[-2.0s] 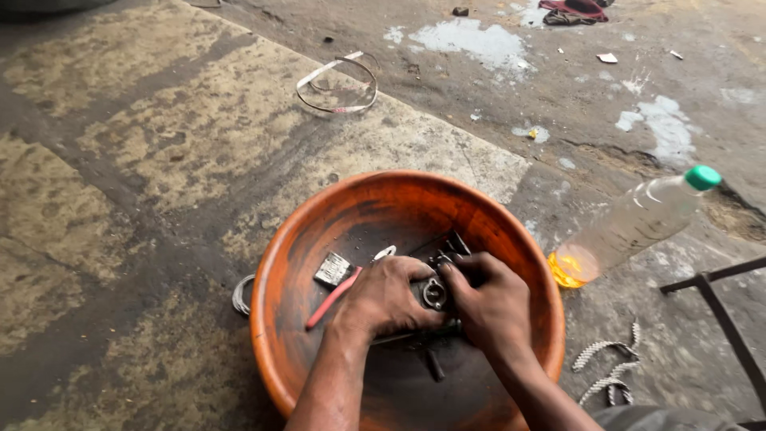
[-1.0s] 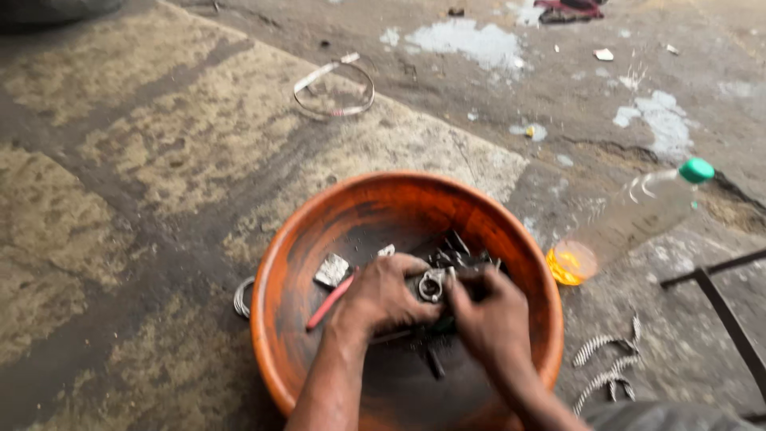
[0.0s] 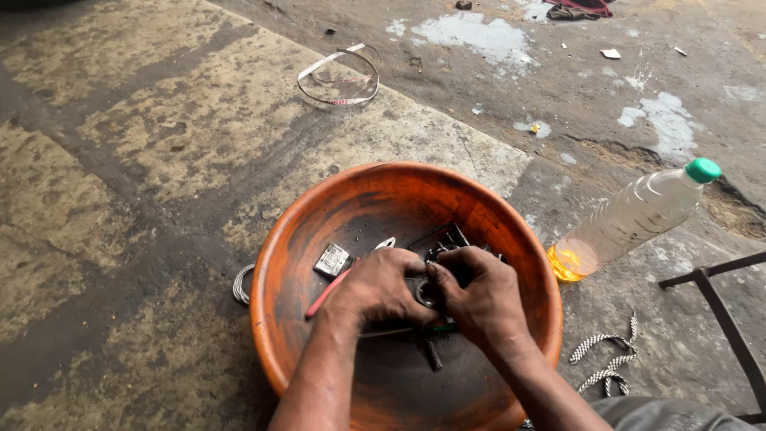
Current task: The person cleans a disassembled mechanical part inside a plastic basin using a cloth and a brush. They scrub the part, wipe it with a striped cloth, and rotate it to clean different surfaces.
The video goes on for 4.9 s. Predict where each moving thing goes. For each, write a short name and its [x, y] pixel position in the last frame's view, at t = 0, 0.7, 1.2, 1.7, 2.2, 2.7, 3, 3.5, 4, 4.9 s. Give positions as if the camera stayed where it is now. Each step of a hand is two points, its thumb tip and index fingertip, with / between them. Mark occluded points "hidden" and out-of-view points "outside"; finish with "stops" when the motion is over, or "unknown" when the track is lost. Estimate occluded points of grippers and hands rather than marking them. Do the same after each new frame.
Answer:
grey metal engine part: [426, 297] [423, 288] [417, 282] [426, 287] [431, 282] [430, 277] [426, 280] [428, 290] stops
small dark scraper blade: [464, 274] [461, 275] [462, 265] [464, 267] [465, 268] [473, 262] [465, 265] [453, 260] hidden hidden
left hand: [432, 322]/[427, 291] [432, 309]/[416, 271] [427, 300]/[413, 263] [436, 306]/[420, 262] [437, 299]/[423, 261] [429, 303]/[423, 261] [425, 301]/[423, 261] [426, 312]/[427, 264] [432, 313]/[434, 277] [435, 315]/[439, 278]
right hand: [436, 269]/[443, 259] [444, 280]/[457, 276] [454, 269]/[456, 264] [447, 257]/[454, 258] [452, 267]/[460, 267] [465, 267]/[464, 269] [448, 268]/[458, 266] [452, 260]/[460, 254] [452, 256]/[461, 251] [448, 260]/[457, 256]

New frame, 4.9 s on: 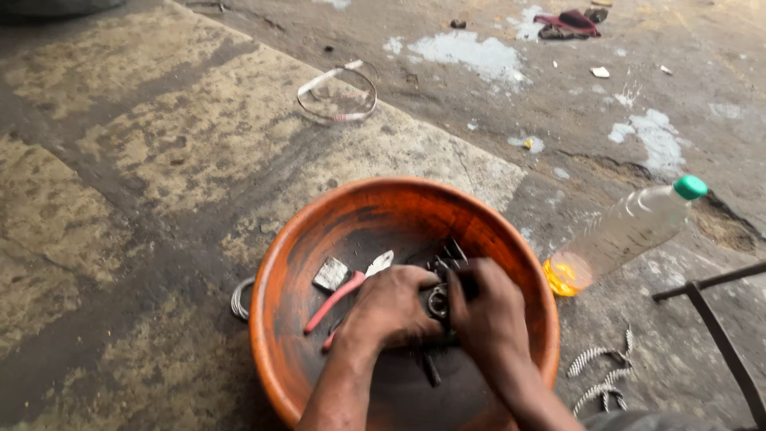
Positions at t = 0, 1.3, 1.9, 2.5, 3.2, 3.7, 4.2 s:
left hand: [438, 331]/[441, 294] [432, 323]/[430, 298] [434, 327]/[433, 296] [434, 319]/[437, 284] [435, 322]/[435, 280] [434, 320]/[435, 280] [428, 316]/[429, 276]
right hand: [451, 275]/[460, 272] [454, 275]/[461, 265] [446, 271]/[455, 270] [459, 285]/[466, 282] [460, 279]/[469, 271] [454, 296]/[463, 289] [452, 284]/[460, 280]

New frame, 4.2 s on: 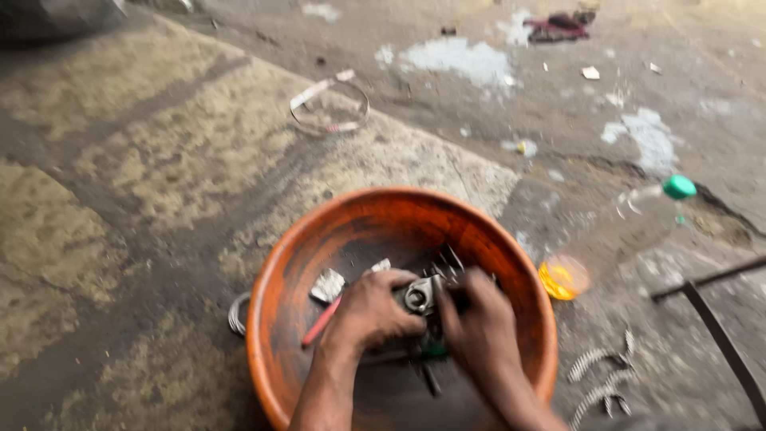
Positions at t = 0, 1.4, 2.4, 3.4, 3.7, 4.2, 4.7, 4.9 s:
small dark scraper blade: [452, 287] [474, 297] hidden [462, 287] [462, 286] [461, 291] stops
left hand: [418, 325]/[419, 285] [453, 313]/[427, 304] [423, 310]/[417, 318] [433, 311]/[425, 318] [432, 310]/[424, 322] [429, 306]/[423, 315] stops
right hand: [441, 292]/[449, 287] [461, 300]/[464, 298] [446, 304]/[439, 320] [450, 286]/[458, 291] [452, 286]/[458, 290] [451, 297]/[453, 297] stops

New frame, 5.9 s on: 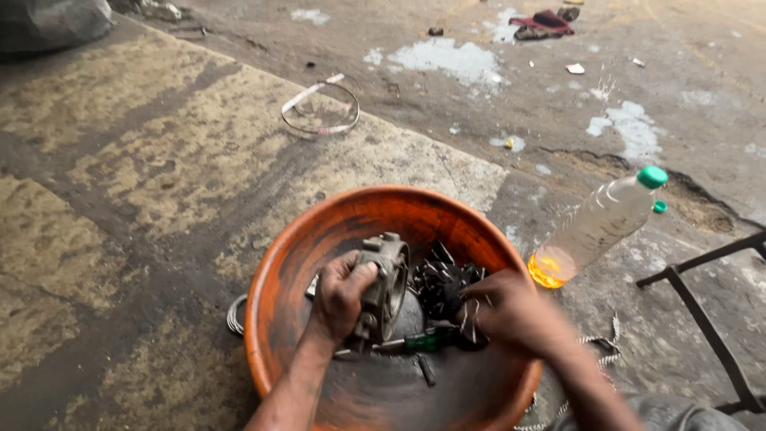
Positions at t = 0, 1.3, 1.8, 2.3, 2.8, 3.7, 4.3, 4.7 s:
grey metal engine part: [379, 287] [401, 293] [409, 288] stops
small dark scraper blade: hidden [443, 268] [433, 275] [434, 272] [435, 275] [435, 279] [436, 274] [430, 277]
left hand: [370, 269]/[381, 277] [402, 278]/[403, 286] [410, 276]/[409, 289] [413, 278]/[412, 285] [413, 278]/[413, 289] [413, 276]/[414, 290] [417, 279]/[413, 284] [407, 274]/[407, 288]
right hand: [465, 311]/[463, 287] [457, 290]/[448, 263] [434, 281]/[439, 268] [435, 275]/[435, 266] [434, 276]/[438, 266] [444, 286]/[444, 290] [437, 277]/[445, 281] [434, 282]/[435, 283]

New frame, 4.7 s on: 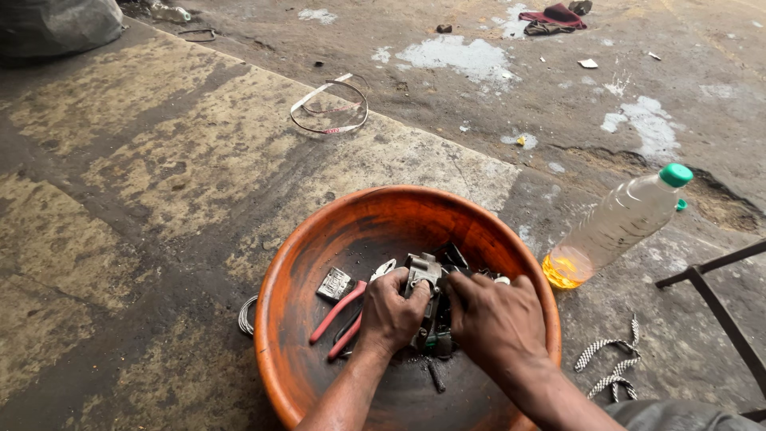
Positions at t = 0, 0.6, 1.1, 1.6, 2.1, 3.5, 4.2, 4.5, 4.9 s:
grey metal engine part: [423, 292] [421, 294] [407, 307] [405, 309] [405, 306] [404, 310] [407, 294] [412, 290] [418, 290]
small dark scraper blade: [444, 283] [442, 279] [446, 287] [429, 282] [428, 285] [428, 306] [443, 287] [472, 284] [452, 273]
left hand: [421, 280]/[420, 294] [422, 284]/[418, 295] [402, 274]/[401, 299] [405, 271]/[407, 289] [402, 277]/[402, 297] [407, 270]/[402, 293] [400, 286]/[361, 285] [408, 309]/[385, 288] [425, 304]/[404, 266]
right hand: [449, 288]/[449, 289] [447, 279]/[449, 275] [457, 300]/[448, 287] [439, 286]/[432, 281] [431, 294]/[436, 301] [441, 313]/[430, 300] [453, 300]/[440, 267] [456, 295]/[473, 261] [461, 283]/[462, 274]

